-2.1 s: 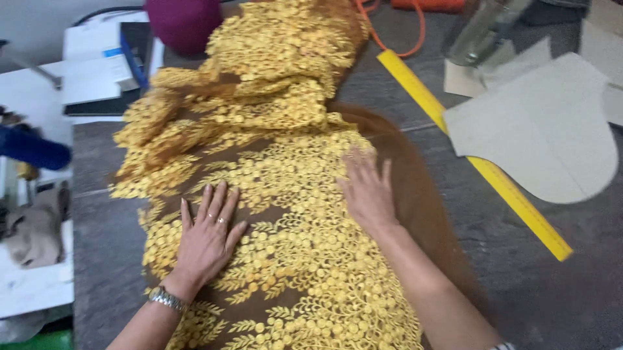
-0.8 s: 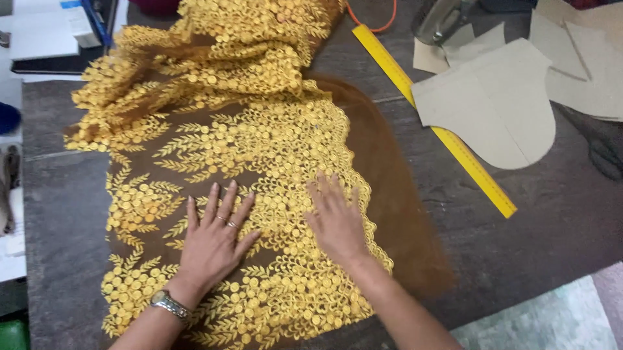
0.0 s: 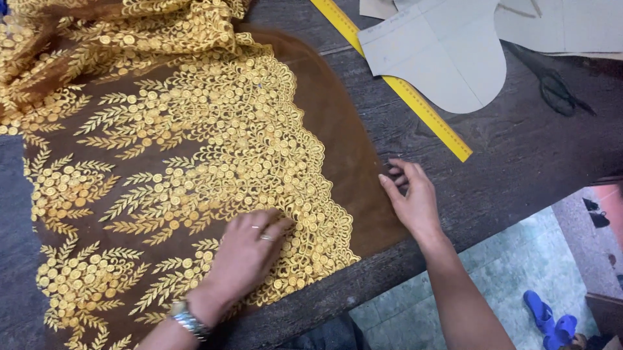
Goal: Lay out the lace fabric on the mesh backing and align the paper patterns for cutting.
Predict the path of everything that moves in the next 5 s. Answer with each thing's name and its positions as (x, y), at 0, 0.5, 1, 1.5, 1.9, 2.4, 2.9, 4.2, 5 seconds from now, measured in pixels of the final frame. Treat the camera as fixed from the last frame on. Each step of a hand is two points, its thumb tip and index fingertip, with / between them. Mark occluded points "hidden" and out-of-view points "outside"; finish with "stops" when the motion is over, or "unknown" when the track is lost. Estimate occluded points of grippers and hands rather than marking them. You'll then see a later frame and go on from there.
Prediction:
gold embroidered lace on brown mesh: (190, 156) (197, 151) (199, 155) (197, 157) (198, 159) stops
left hand: (285, 242)/(293, 219) (343, 233)/(340, 232) (346, 240)/(344, 230) (339, 233)/(334, 225) (335, 235)/(328, 232) (340, 232)/(335, 232) (342, 233)/(336, 231) (356, 303)/(364, 260) (334, 278)/(349, 258)
right hand: (383, 177)/(389, 161) (383, 203)/(390, 202) (405, 189)/(402, 185) (392, 191)/(399, 193) (393, 191)/(399, 191) (395, 187)/(401, 189) (395, 184)/(400, 186) (347, 211)/(333, 213) (349, 198)/(336, 193)

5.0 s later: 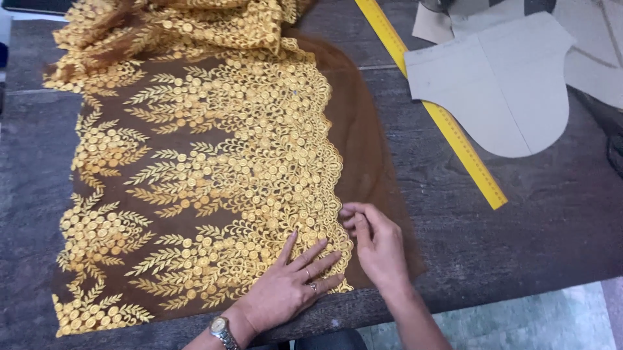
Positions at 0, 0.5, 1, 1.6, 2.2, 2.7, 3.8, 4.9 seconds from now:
left hand: (322, 293)/(343, 277) (324, 286)/(335, 262) (283, 245)/(292, 232) (151, 261)/(103, 243) (265, 235)/(245, 199) (266, 300)/(236, 238) (271, 194)/(263, 159) (268, 196)/(270, 160)
right hand: (356, 216)/(344, 208) (356, 206)/(344, 202) (298, 228)/(300, 192) (295, 229)/(297, 191) (275, 233)/(281, 193) (292, 231)/(298, 194) (268, 178)/(275, 145) (285, 179)/(302, 145)

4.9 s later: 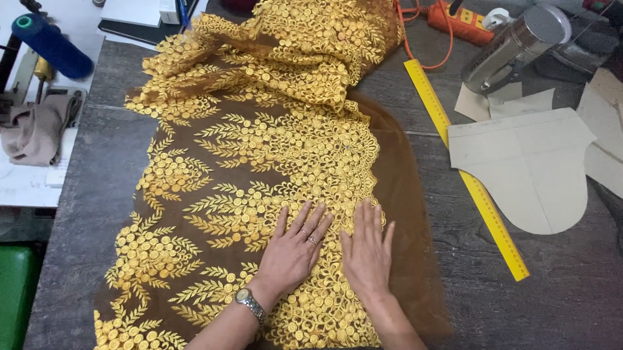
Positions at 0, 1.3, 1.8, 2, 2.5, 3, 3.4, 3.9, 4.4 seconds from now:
left hand: (326, 246)/(334, 215) (268, 155)/(269, 129) (263, 196)/(257, 161) (245, 211)/(228, 177) (153, 261)/(121, 230) (245, 293)/(234, 250) (285, 318)/(283, 278) (259, 317)/(248, 273) (198, 289)/(186, 249)
right hand: (340, 230)/(359, 202) (278, 154)/(284, 131) (299, 191)/(309, 162) (329, 204)/(344, 176) (332, 257)/(345, 224) (290, 285)/(299, 248) (280, 299)/(291, 263) (345, 320)/(359, 287) (340, 298)/(346, 261)

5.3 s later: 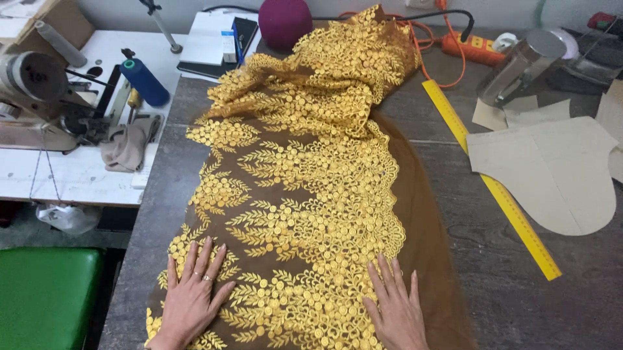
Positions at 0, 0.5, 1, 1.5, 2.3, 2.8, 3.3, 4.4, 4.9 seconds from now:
gold embroidered lace on brown mesh: (302, 190) (302, 190) (302, 190) (311, 170) (311, 171) (309, 175) (307, 164) (313, 178) (312, 177)
left hand: (234, 285)/(225, 246) (235, 281)/(223, 241) (230, 163)/(224, 136) (260, 82)/(259, 65) (258, 91)/(257, 80) (237, 114)/(240, 106) (237, 78)/(241, 76) (277, 128)/(278, 96) (292, 154)/(291, 119)
right hand: (362, 297)/(370, 261) (364, 293)/(372, 261) (400, 132)/(400, 128) (374, 126)/(377, 123) (378, 90)/(386, 85) (356, 102)/(356, 104) (356, 50)/(353, 46) (405, 110)/(415, 96) (319, 147)/(323, 125)

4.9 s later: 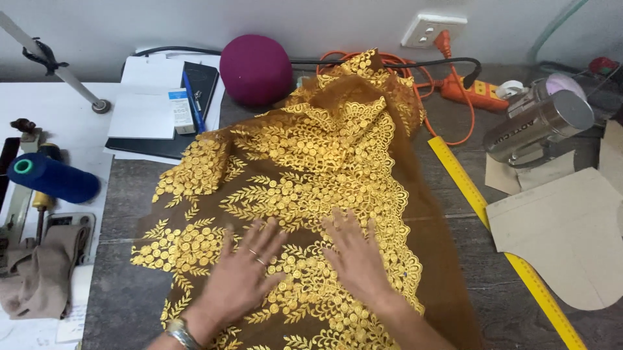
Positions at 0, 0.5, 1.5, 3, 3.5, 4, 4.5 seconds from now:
left hand: (291, 274)/(286, 232) (308, 266)/(305, 224) outside outside outside outside outside
right hand: (321, 249)/(322, 216) (301, 255)/(305, 223) (474, 321)/(479, 290) (490, 339)/(496, 313) (491, 340)/(496, 312) (491, 343)/(496, 315) (493, 345)/(498, 316)

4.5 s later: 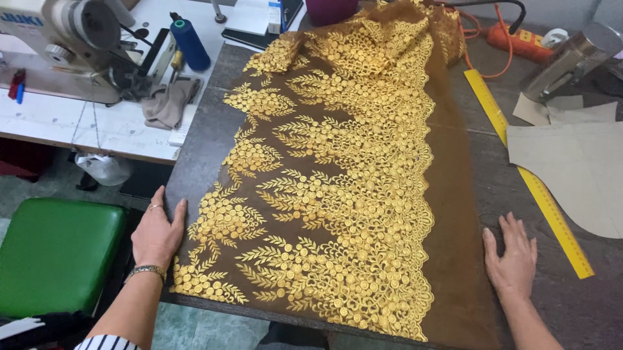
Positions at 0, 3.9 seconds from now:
paper sleeve pattern: (574, 173) (572, 160)
right hand: (488, 234)/(500, 218) (602, 202)/(598, 205)

